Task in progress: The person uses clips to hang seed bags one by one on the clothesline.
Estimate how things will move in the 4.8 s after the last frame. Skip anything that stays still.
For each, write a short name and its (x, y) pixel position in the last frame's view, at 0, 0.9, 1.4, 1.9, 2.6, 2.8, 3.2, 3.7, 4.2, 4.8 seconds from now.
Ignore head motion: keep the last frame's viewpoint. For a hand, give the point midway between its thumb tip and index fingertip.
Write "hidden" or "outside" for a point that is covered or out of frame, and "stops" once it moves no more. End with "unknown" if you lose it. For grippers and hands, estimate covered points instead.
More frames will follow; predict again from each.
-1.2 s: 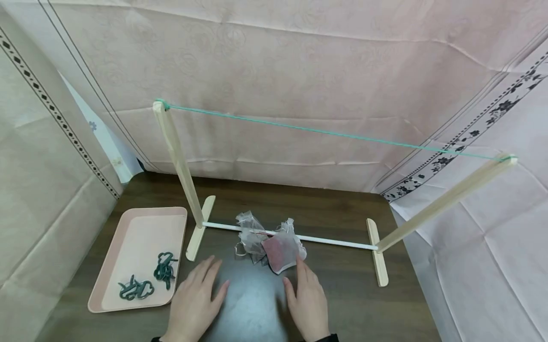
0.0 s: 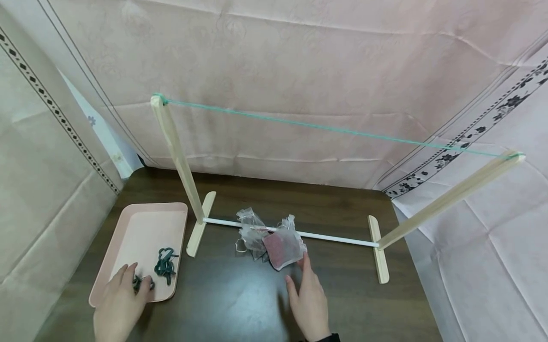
dark green plastic clip: (144, 283) (143, 283) (143, 283) (144, 281) (146, 278) (148, 275) (172, 270) (205, 271) (228, 288) (242, 291)
right hand: (295, 264) (300, 267) (302, 268) (298, 268) (297, 269) (296, 268) (291, 267) (283, 265) (271, 265) (255, 272)

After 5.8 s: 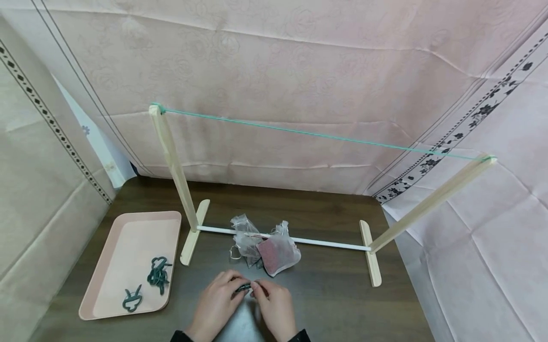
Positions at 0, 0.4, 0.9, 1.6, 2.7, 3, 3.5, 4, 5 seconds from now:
dark green plastic clip: (242, 288) (244, 287) (251, 287) (254, 289) (251, 285) stops
right hand: (249, 286) (252, 286) (252, 291) (249, 296) (261, 291) stops

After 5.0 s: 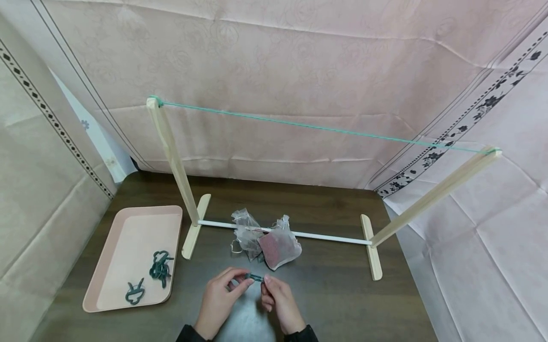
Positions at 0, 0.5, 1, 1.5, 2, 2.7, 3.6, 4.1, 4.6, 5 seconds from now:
dark green plastic clip: (254, 277) (255, 279) (256, 278) (282, 270) (300, 266) (315, 272) (319, 276) (320, 275) (327, 262) (329, 237)
mesh bag of pink seeds: (278, 249) (278, 249) (278, 249) (278, 249) (278, 249) (288, 247) (287, 256) (286, 259) (275, 267) (269, 247)
left hand: (250, 277) (250, 277) (251, 277) (258, 265) (271, 251) (286, 242) (287, 254) (288, 254) (278, 248) (268, 240)
right hand: (263, 285) (264, 286) (266, 286) (289, 280) (304, 278) (319, 284) (323, 288) (325, 288) (331, 274) (333, 250)

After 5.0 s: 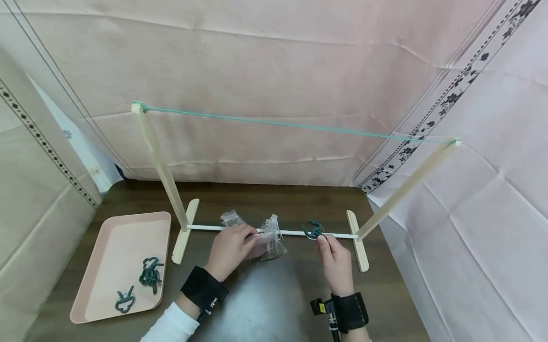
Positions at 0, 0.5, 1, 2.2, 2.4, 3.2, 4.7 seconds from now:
dark green plastic clip: (313, 231) (304, 196) (295, 176) (277, 139) (267, 133) (217, 120) (205, 137)
mesh bag of pink seeds: (258, 245) (241, 216) (214, 197) (191, 158) (191, 156) (192, 149) (188, 152)
left hand: (256, 238) (238, 207) (208, 183) (184, 137) (185, 133) (186, 125) (190, 130)
right hand: (317, 242) (310, 210) (303, 192) (287, 154) (279, 147) (226, 131) (211, 146)

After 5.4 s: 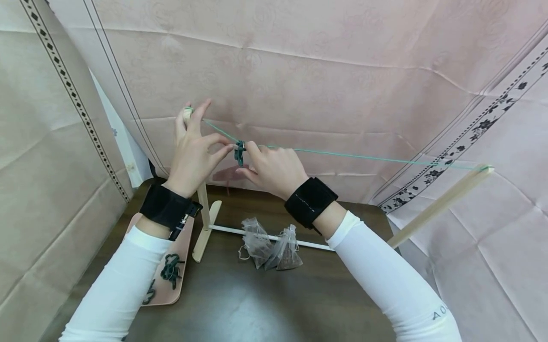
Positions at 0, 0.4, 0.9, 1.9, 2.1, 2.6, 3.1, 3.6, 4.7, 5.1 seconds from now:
mesh bag of pink seeds: (228, 166) (235, 171) (240, 167) stops
left hand: (228, 146) (228, 147) (220, 141) (211, 190) (210, 204) (206, 224) (197, 239) (182, 252) (164, 277) (170, 282)
right hand: (245, 162) (248, 165) (260, 182) (289, 221) (296, 234) (310, 250) (314, 260) (314, 270) (313, 277) (312, 277)

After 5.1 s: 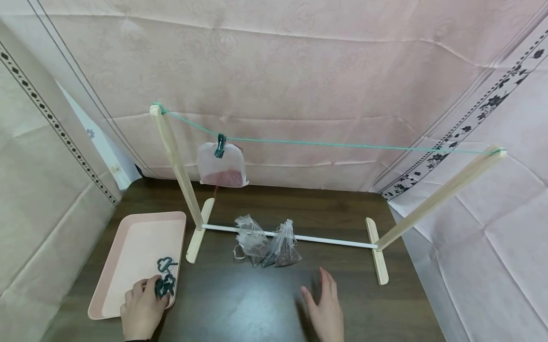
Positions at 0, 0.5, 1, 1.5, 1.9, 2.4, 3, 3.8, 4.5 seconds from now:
dark green plastic clip: (161, 287) (161, 288) (158, 282) (185, 273) (213, 274) (238, 273) (252, 275) (252, 279) (259, 279)
left hand: (161, 288) (162, 289) (164, 279) (191, 269) (219, 272) (244, 273) (257, 273) (255, 277) (257, 283)
right hand: (310, 276) (309, 277) (306, 276) (297, 274) (283, 272) (268, 273) (256, 280) (249, 287) (258, 285)

